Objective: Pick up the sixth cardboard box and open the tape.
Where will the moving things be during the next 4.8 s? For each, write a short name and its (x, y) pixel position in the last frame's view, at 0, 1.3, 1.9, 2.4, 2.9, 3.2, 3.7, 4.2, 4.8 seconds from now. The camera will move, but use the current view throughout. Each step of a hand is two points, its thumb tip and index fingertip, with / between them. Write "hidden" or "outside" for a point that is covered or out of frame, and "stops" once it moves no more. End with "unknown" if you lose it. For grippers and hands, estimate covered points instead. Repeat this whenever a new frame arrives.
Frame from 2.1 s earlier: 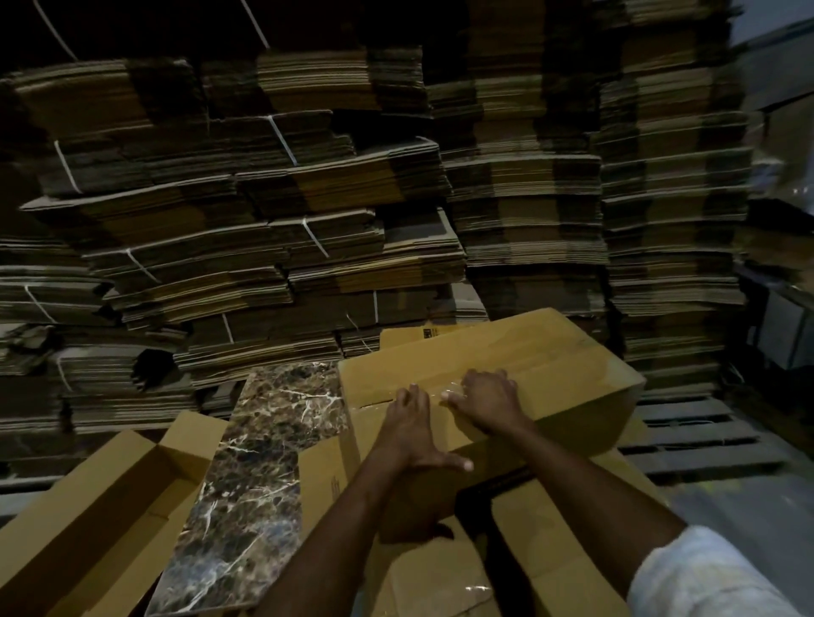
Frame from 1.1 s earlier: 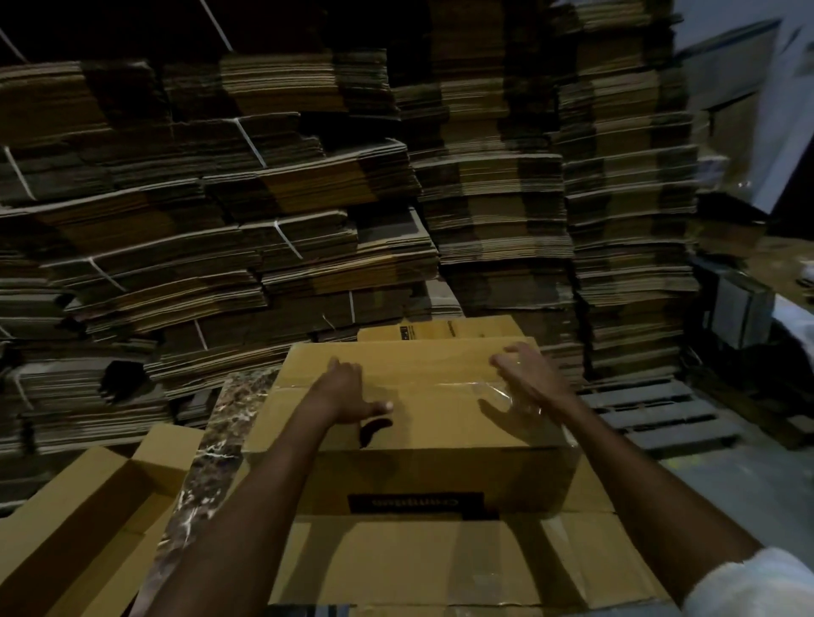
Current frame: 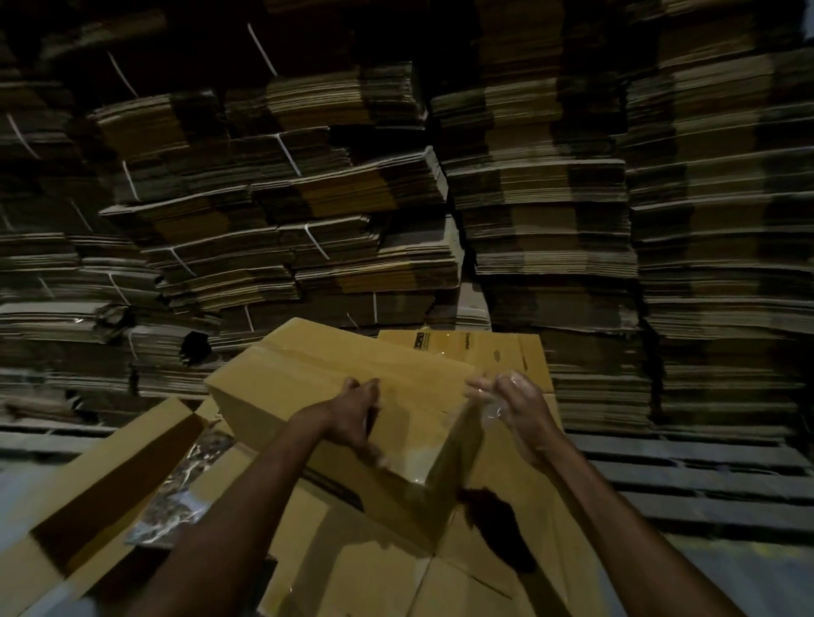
brown Crompton cardboard box: (350, 420) (398, 389) (380, 399) (378, 399) (385, 399) (385, 400) (386, 401) (386, 400) (377, 395)
clear packing tape: (490, 405) (449, 460) (415, 451) (420, 453) (420, 454) (421, 456) (423, 459) (417, 462) (390, 453)
left hand: (381, 455)/(379, 383) (421, 405)/(417, 399) (371, 476)/(361, 477) (381, 484)/(370, 484) (378, 480)/(372, 479) (372, 485)/(367, 490) (376, 486)/(370, 481) (372, 491)/(356, 493) (376, 444)/(364, 448)
right hand: (491, 377)/(483, 388) (446, 462)/(448, 449) (407, 471)/(407, 442) (406, 480)/(411, 450) (408, 478)/(411, 452) (408, 480)/(412, 455) (414, 482)/(412, 456) (416, 485)/(408, 455) (398, 457)/(399, 450)

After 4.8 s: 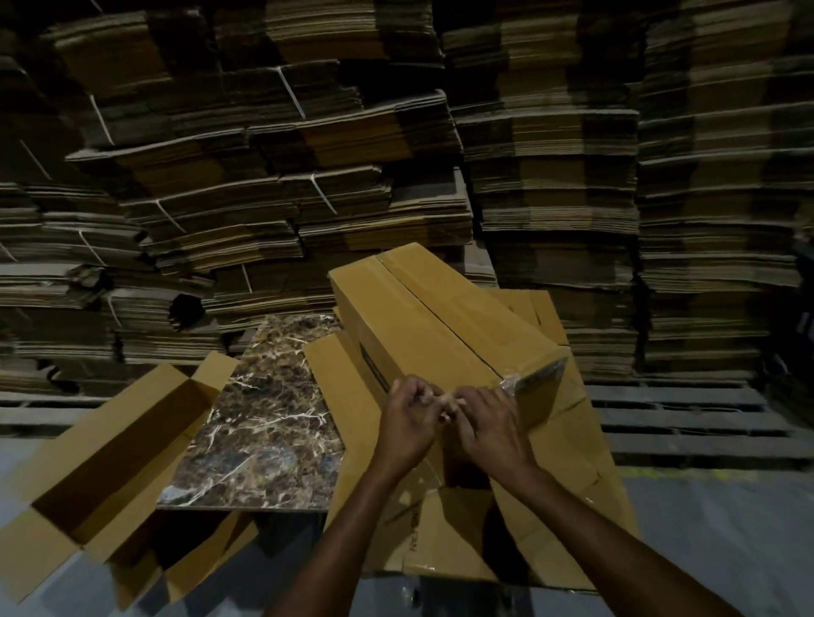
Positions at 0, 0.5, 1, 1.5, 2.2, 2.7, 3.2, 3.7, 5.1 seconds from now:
brown Crompton cardboard box: (435, 350) (433, 349) (421, 361) (425, 348) (426, 351) (409, 362) stops
clear packing tape: (450, 406) (439, 405) (501, 402) (449, 395) (452, 394) (515, 381) (456, 385) (539, 421) (464, 366)
left hand: (441, 397)/(431, 402) (435, 423)/(428, 403) (389, 416)/(377, 402) (431, 419)/(422, 385) (440, 414)/(422, 388) (412, 399)/(387, 375) (435, 392)/(436, 379) (436, 386)/(430, 376) (452, 347)/(464, 350)
right hand: (460, 409)/(457, 403) (444, 402)/(444, 413) (516, 382)/(505, 382) (442, 386)/(458, 389) (453, 392)/(463, 395) (525, 384)/(524, 385) (460, 381)/(469, 377) (557, 409)/(546, 415) (448, 353)/(475, 327)

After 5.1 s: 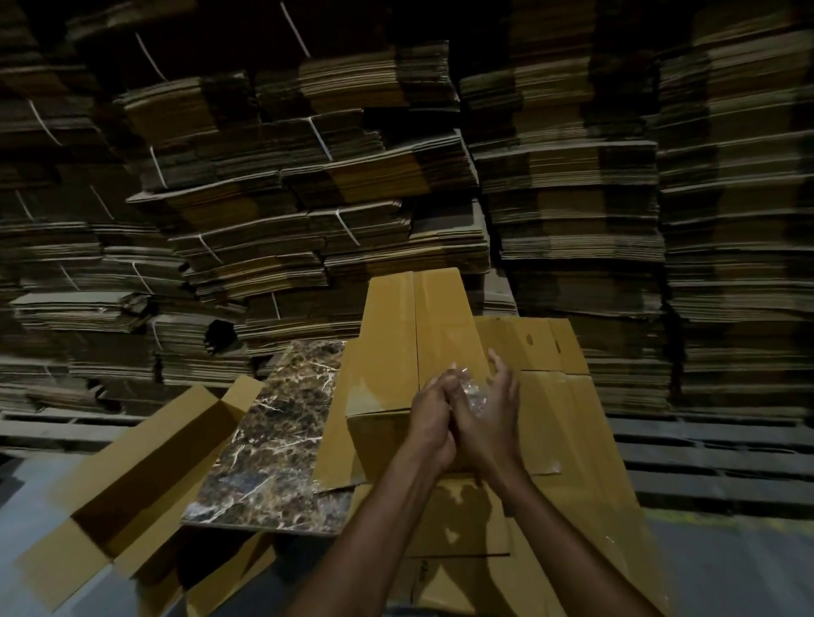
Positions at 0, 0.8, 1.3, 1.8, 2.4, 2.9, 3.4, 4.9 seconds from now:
brown Crompton cardboard box: (413, 379) (413, 379) (413, 379) (413, 379) (413, 379) (413, 379) (423, 384) (429, 396)
clear packing tape: (471, 392) (423, 425) (560, 483) (528, 573) outside outside hidden hidden
left hand: (458, 372)/(470, 376) (435, 428)/(409, 432) (487, 524)/(494, 518) (517, 558)/(510, 538) (436, 615)/outside (396, 475)/(389, 476) (398, 417)/(357, 372) (340, 401)/(341, 404)
right hand: (452, 379)/(481, 354) (451, 408)/(422, 426) (538, 497)/(543, 474) (511, 609)/(496, 562) outside (444, 487)/(459, 488) (423, 426)/(458, 370) (537, 394)/(549, 358)

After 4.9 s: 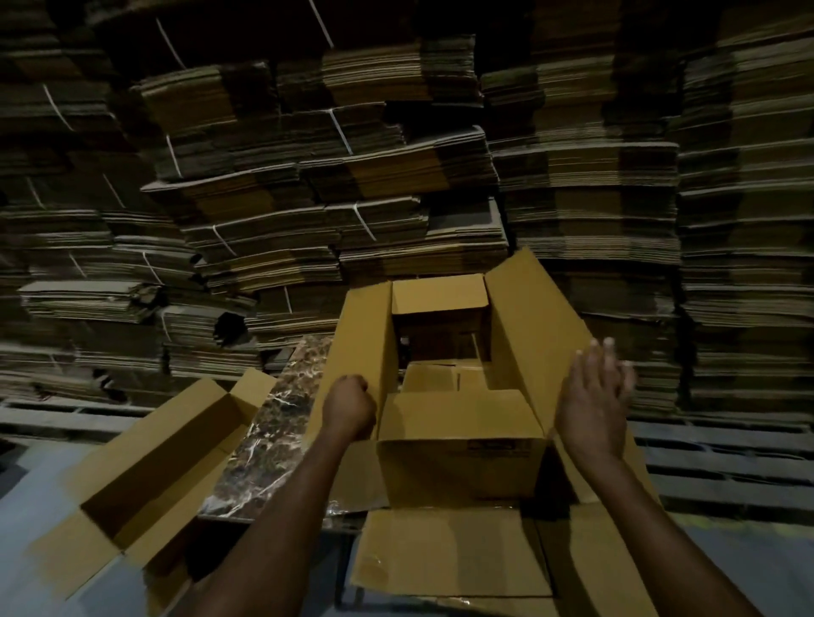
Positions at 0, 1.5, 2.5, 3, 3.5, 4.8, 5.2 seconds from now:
brown Crompton cardboard box: (452, 394) (490, 393) (475, 402) (468, 407) (400, 414) (526, 404) (594, 447)
left hand: (366, 397)/(367, 401) (377, 370)/(362, 371) (404, 449)/(387, 430) (375, 465)/(356, 455) (397, 286)/(404, 315) (535, 453)/(520, 449) (456, 613)/(442, 524)
right hand: (569, 396)/(581, 359) (477, 433)/(487, 414) (515, 377)/(551, 358) (596, 388)/(603, 394) (577, 402)/(567, 381) (738, 511)/(709, 493) (769, 584)/(751, 541)

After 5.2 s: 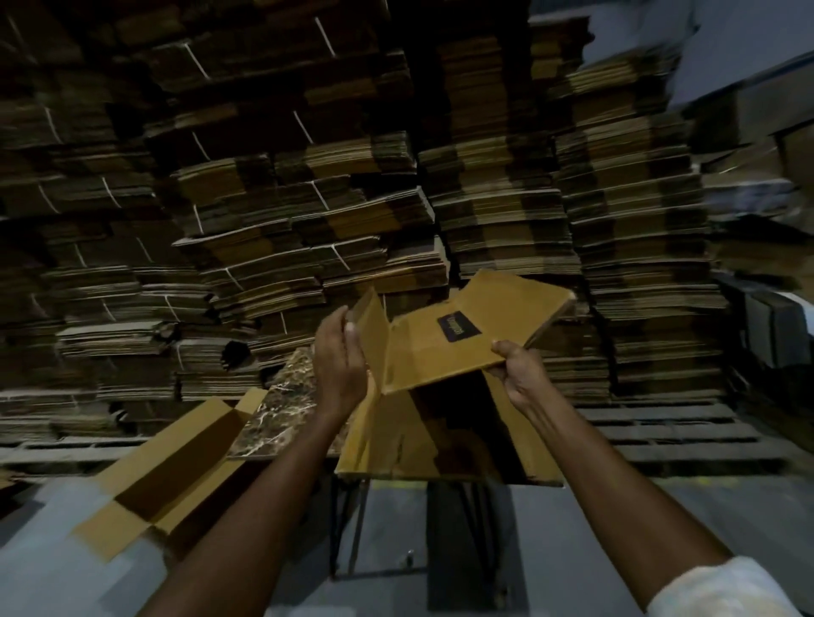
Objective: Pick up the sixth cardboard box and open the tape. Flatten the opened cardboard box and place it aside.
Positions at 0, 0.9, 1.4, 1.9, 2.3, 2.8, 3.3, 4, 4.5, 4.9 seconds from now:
brown Crompton cardboard box: (452, 333) (436, 384) (443, 390) (444, 394) (442, 392) (477, 402) stops
left hand: (354, 324)/(355, 317) (370, 447)/(388, 423) (383, 463)/(395, 439) (387, 474)/(390, 454) (377, 478)/(379, 453) (337, 463)/(326, 476) (255, 424)/(251, 431) (177, 458)/(168, 461) (203, 494)/(192, 494) (200, 486)/(191, 493)
right hand: (490, 346)/(491, 338) (507, 413)/(513, 420) (503, 463)/(507, 459) (501, 477)/(502, 485) (493, 475)/(493, 485) (388, 441)/(391, 449) (299, 404)/(304, 413) (185, 435)/(193, 436) (201, 475)/(217, 468) (200, 473)/(216, 466)

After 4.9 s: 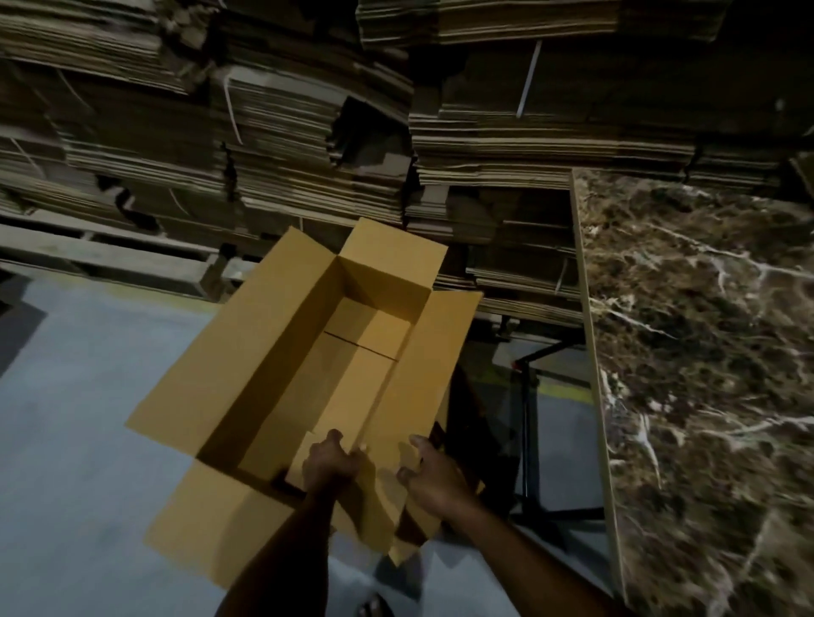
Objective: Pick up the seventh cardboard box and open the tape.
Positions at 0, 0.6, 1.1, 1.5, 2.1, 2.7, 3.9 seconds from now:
brown Crompton cardboard box: (318, 388) (314, 400) (328, 411) (436, 292) hidden hidden outside
left hand: (364, 442)/(339, 439) (435, 466)/(368, 411) (340, 424)/(335, 412) (264, 441)/(251, 433) unknown
right hand: (397, 464)/(411, 431) (452, 471)/(452, 444) (438, 458)/(435, 431) (525, 597)/(567, 442) unknown

